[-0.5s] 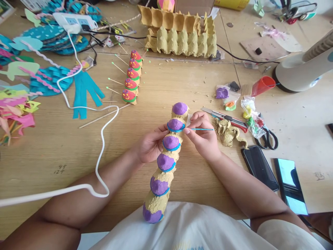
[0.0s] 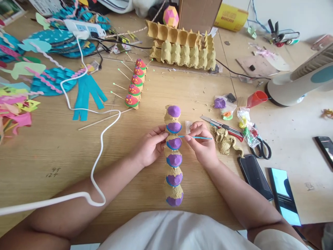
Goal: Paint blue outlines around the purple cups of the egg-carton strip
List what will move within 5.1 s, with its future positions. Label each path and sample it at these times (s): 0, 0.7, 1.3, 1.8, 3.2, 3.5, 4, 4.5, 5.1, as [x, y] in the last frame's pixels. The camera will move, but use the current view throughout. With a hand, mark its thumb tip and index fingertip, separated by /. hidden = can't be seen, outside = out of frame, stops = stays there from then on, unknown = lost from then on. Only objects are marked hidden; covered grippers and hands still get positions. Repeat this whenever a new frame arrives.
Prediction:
thin blue paintbrush: [196, 138] [199, 129] [192, 134] stops
right hand: [185, 136]/[189, 139] [182, 132]/[188, 134] [178, 136]/[181, 138] [178, 135]/[182, 138] [178, 134]/[180, 136] [177, 133]/[179, 136] [177, 134]/[180, 136] [177, 133]/[180, 135] [177, 131]/[181, 135]

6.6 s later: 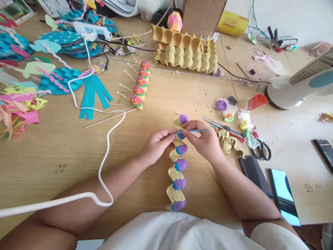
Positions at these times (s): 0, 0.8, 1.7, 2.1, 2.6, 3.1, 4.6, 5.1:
thin blue paintbrush: [196, 131] [196, 130] [199, 128] [198, 134] [196, 135] [196, 137] [194, 135] [195, 133]

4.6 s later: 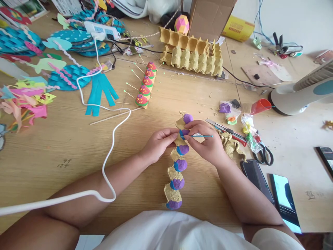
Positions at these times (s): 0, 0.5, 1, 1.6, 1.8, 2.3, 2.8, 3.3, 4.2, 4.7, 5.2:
egg-carton strip with purple cups: [178, 162] [179, 163] [179, 163] [179, 164] [179, 164] [179, 164] [179, 164] [176, 162] [173, 165] stops
left hand: [179, 134]/[181, 132] [180, 134]/[181, 132] [180, 135]/[182, 133] [180, 135]/[182, 134] [180, 136]/[182, 133] [180, 136]/[182, 133] [180, 136]/[182, 134] [176, 129]/[178, 126] [176, 129]/[180, 127] stops

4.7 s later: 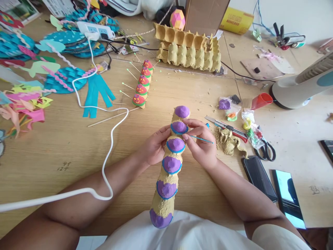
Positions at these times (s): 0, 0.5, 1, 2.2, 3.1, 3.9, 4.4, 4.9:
egg-carton strip with purple cups: [171, 165] [173, 166] [169, 165] [170, 164] [173, 160] [174, 161] [176, 160] [168, 157]
thin blue paintbrush: [200, 139] [201, 139] [201, 138] [206, 131] [199, 133] [199, 133] [199, 135] [204, 127]
left hand: [175, 128]/[179, 127] [176, 128]/[178, 128] [175, 126]/[177, 127] [173, 127]/[177, 127] [173, 126]/[175, 124] [174, 126]/[177, 126] [175, 126]/[177, 126] [167, 119]/[172, 124]
right hand: [183, 135]/[185, 137] [183, 134]/[186, 137] [185, 135]/[188, 137] [197, 127]/[197, 130] [188, 128]/[184, 131] [189, 128]/[186, 131] [188, 128]/[187, 132] [200, 119]/[193, 123]

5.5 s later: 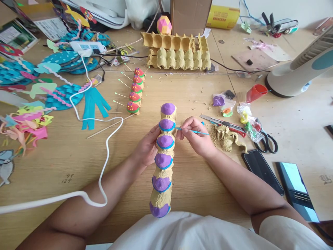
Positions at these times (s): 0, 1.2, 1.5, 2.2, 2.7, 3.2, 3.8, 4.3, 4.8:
left hand: [164, 125]/[167, 129] [164, 126]/[167, 127] [165, 128]/[169, 129] [167, 129]/[171, 131] [169, 130]/[172, 132] [170, 131]/[173, 132] [167, 129]/[169, 134] [167, 128]/[169, 129] [166, 126]/[165, 126]

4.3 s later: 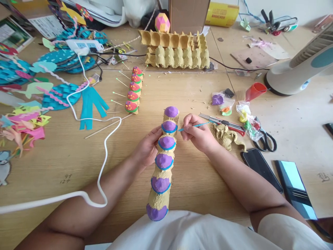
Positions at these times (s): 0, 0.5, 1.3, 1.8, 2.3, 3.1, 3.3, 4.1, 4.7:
egg-carton strip with purple cups: [164, 163] [168, 158] [168, 160] [170, 158] [171, 156] [173, 156] [174, 157] [170, 159] [168, 160]
thin blue paintbrush: [195, 126] [194, 126] [190, 132] [187, 130] stops
right hand: [182, 127]/[186, 125] [184, 124]/[185, 125] [178, 133]/[178, 133] [178, 131]/[181, 133] [174, 133]/[177, 134] [175, 130]/[180, 133] [174, 131]/[180, 134] [175, 132]/[181, 134] [176, 134]/[181, 135]

